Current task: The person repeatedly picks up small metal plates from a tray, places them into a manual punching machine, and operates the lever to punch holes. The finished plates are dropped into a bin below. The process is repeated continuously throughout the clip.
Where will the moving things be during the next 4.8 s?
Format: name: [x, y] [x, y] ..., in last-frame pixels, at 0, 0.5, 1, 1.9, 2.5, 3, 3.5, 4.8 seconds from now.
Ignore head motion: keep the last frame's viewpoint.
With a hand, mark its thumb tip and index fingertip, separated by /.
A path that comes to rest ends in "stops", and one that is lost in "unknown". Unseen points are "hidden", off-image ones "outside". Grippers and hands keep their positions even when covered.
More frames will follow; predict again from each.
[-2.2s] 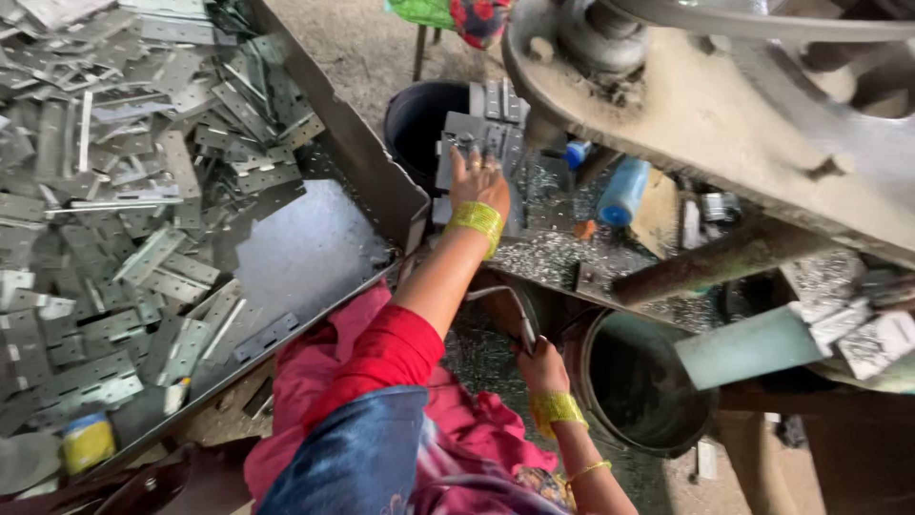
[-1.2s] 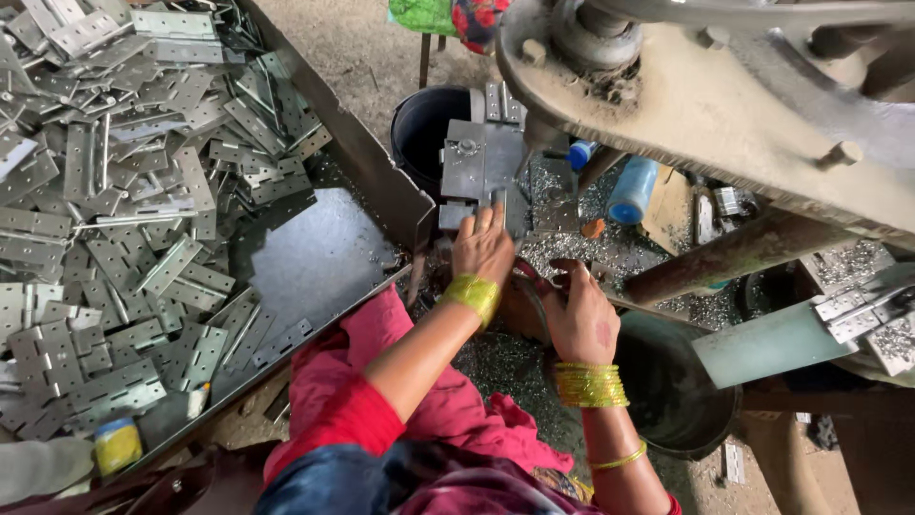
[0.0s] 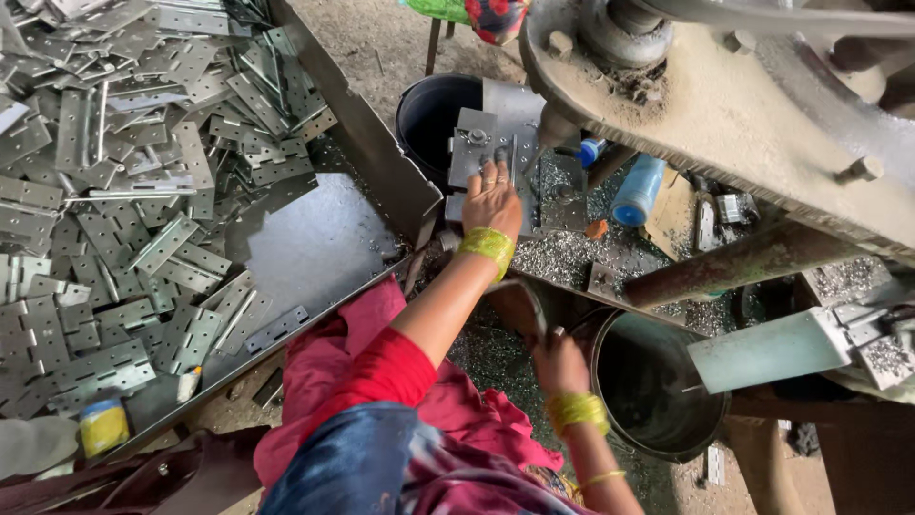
bent metal machine lever: [535, 305] [528, 309] [531, 268] [533, 254] [535, 265] [537, 274] [542, 280] [532, 308]
perforated steel hinge plate: hidden hidden hidden [260, 264] [284, 247] [446, 188] [511, 202] [510, 187]
left hand: [505, 194]/[503, 180] [508, 178]/[501, 151] [360, 297]/[362, 288] [259, 304]/[241, 289] [298, 264]/[278, 261] [444, 218]/[462, 201] [520, 237]/[524, 218] [513, 225]/[503, 219]
right hand: [533, 334]/[552, 331] [530, 346]/[547, 346] [561, 308]/[577, 295] [579, 276]/[581, 270] [556, 280]/[563, 282] [551, 299]/[558, 289] [546, 308]/[564, 290] [530, 345]/[547, 336]

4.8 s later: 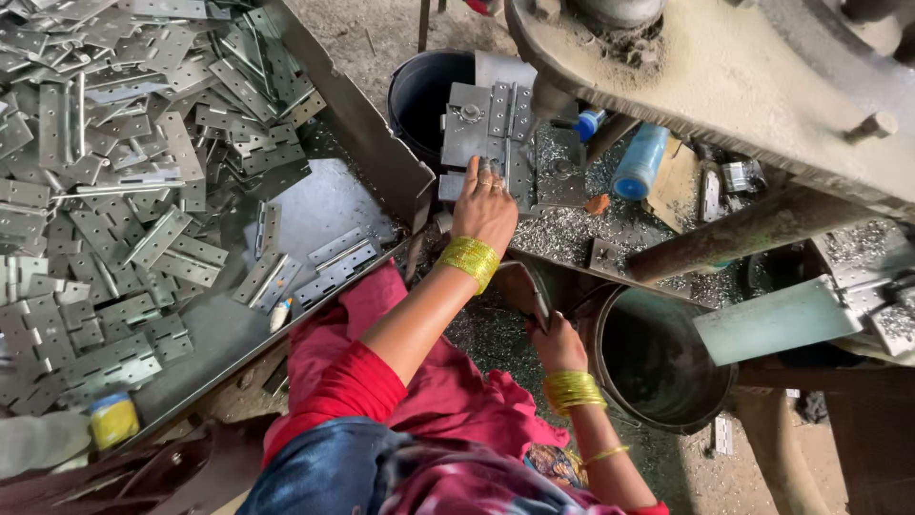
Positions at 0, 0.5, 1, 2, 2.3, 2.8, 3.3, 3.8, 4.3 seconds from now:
bent metal machine lever: [533, 286] [540, 280] [536, 273] [548, 267] [533, 255] [532, 291] [540, 280] [536, 274] [534, 272]
perforated steel hinge plate: [509, 112] [512, 94] [512, 77] hidden hidden hidden hidden hidden hidden
perforated steel hinge plate: [506, 163] [509, 144] [508, 123] hidden hidden hidden hidden hidden hidden
perforated steel hinge plate: hidden hidden hidden [499, 187] [507, 184] [506, 169] [508, 145] [508, 141] [508, 138]
left hand: [510, 202]/[500, 197] [506, 179]/[496, 176] [504, 162]/[500, 145] [533, 187]/[525, 176] [499, 209]/[493, 190] [503, 196]/[498, 180] [506, 176]/[498, 175] [502, 180]/[500, 162] [499, 179]/[498, 155]
right hand: [533, 322]/[549, 313] [542, 314]/[558, 307] [541, 314]/[556, 310] [557, 262]/[578, 238] [543, 274]/[560, 249] [532, 318]/[547, 310] [536, 316]/[553, 308] [539, 310]/[558, 310] [540, 306]/[563, 299]

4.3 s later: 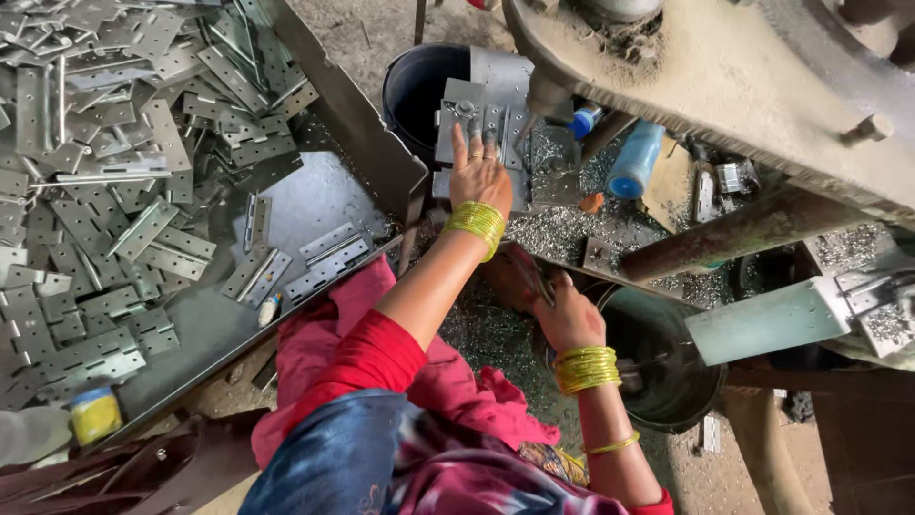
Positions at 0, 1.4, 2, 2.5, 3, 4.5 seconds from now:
bent metal machine lever: [528, 269] [534, 267] [532, 264] [533, 231] [526, 235] [529, 280]
perforated steel hinge plate: hidden hidden hidden [253, 259] [305, 205] [503, 162]
left hand: [493, 175]/[492, 150] [507, 160]/[497, 144] [470, 200]/[479, 174] [247, 284]/[233, 265] [305, 202]/[294, 200] [491, 196]/[491, 192]
right hand: [533, 303]/[555, 297] [542, 300]/[559, 288] [547, 296]/[562, 301] [570, 217]/[572, 209] [550, 229]/[563, 223] [530, 310]/[545, 309]

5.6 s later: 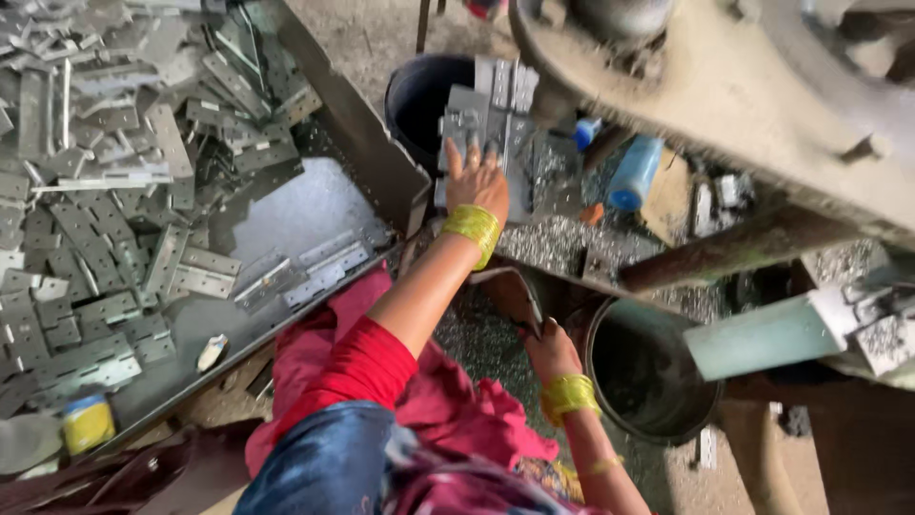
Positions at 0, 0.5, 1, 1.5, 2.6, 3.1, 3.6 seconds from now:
bent metal machine lever: [528, 292] [527, 286] [543, 267] [531, 261] [522, 295] [524, 292] [527, 286]
perforated steel hinge plate: [506, 140] [499, 117] hidden hidden hidden hidden hidden
perforated steel hinge plate: hidden hidden [539, 154] [504, 185] [505, 156] [508, 136] [509, 123]
left hand: [494, 184]/[494, 165] [499, 165]/[500, 145] [527, 191]/[535, 181] [499, 218]/[497, 200] [508, 187]/[500, 161] [501, 175]/[499, 152] [502, 166]/[503, 134]
right hand: [527, 328]/[543, 323] [531, 322]/[547, 315] [556, 263]/[565, 248] [549, 273]/[555, 257] [527, 326]/[541, 325] [522, 328]/[536, 324] [520, 330]/[537, 329]

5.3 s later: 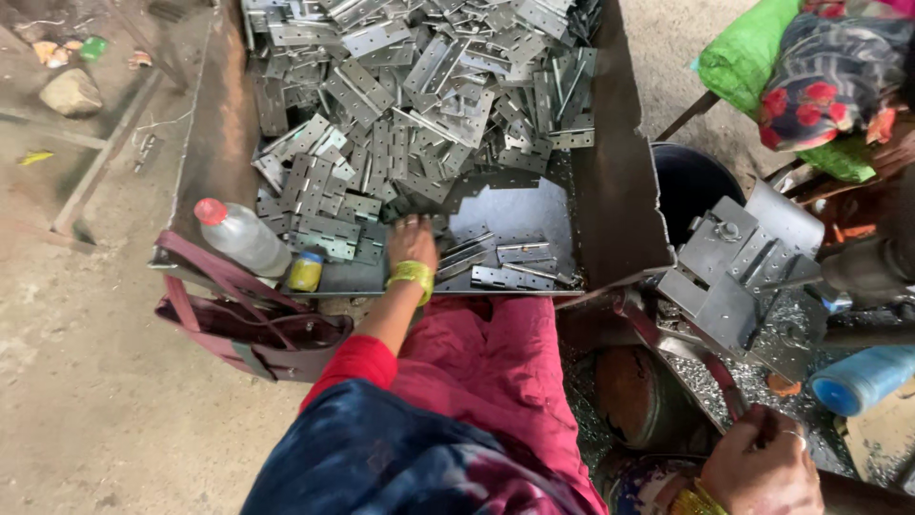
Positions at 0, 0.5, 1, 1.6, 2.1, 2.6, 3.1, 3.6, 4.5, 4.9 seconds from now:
bent metal machine lever: [722, 376] [722, 376] [723, 375] [718, 416] [679, 418] [657, 415] [664, 415] [673, 415] [734, 411] [724, 402]
perforated steel hinge plate: [772, 267] [772, 267] [772, 267] [772, 267] [772, 267] [772, 267] [794, 246] [806, 235] hidden hidden
perforated steel hinge plate: [427, 229] [455, 235] [485, 243] [718, 309] [723, 296] [726, 301] [738, 287] [750, 271] hidden hidden
left hand: [430, 236]/[426, 215] [451, 238]/[444, 225] [460, 242]/[468, 231] [699, 350]/[713, 337] [691, 326]/[683, 318] [711, 335]/[709, 311] [714, 321]/[717, 297] [716, 303]/[725, 282] [742, 346]/[779, 344] [683, 334]/[686, 322]

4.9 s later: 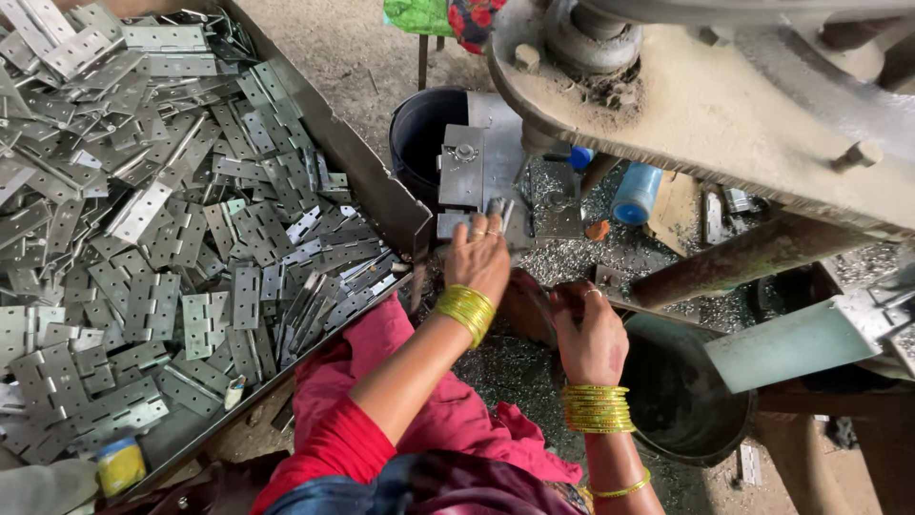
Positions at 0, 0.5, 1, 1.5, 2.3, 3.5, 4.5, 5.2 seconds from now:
bent metal machine lever: [532, 286] [536, 309] [530, 320] [532, 315] [534, 293] [458, 269] [537, 297] [535, 317]
perforated steel hinge plate: [502, 217] [502, 196] [505, 185] [504, 170] [503, 156] stops
perforated steel hinge plate: hidden hidden hidden hidden hidden [561, 284] [504, 224] [504, 201]
left hand: [495, 248]/[493, 236] [503, 226]/[494, 226] [507, 225]/[498, 210] [499, 212]/[499, 193] [448, 295]/[456, 269] [542, 298]/[525, 288] [523, 260]/[499, 239] [508, 228]/[500, 204]
right hand: [557, 295]/[568, 288] [539, 345]/[554, 336] [533, 354]/[551, 351] [535, 355]/[549, 350] [558, 331]/[578, 310] [564, 278]/[572, 270] [544, 343]/[560, 297] [531, 354]/[551, 346]

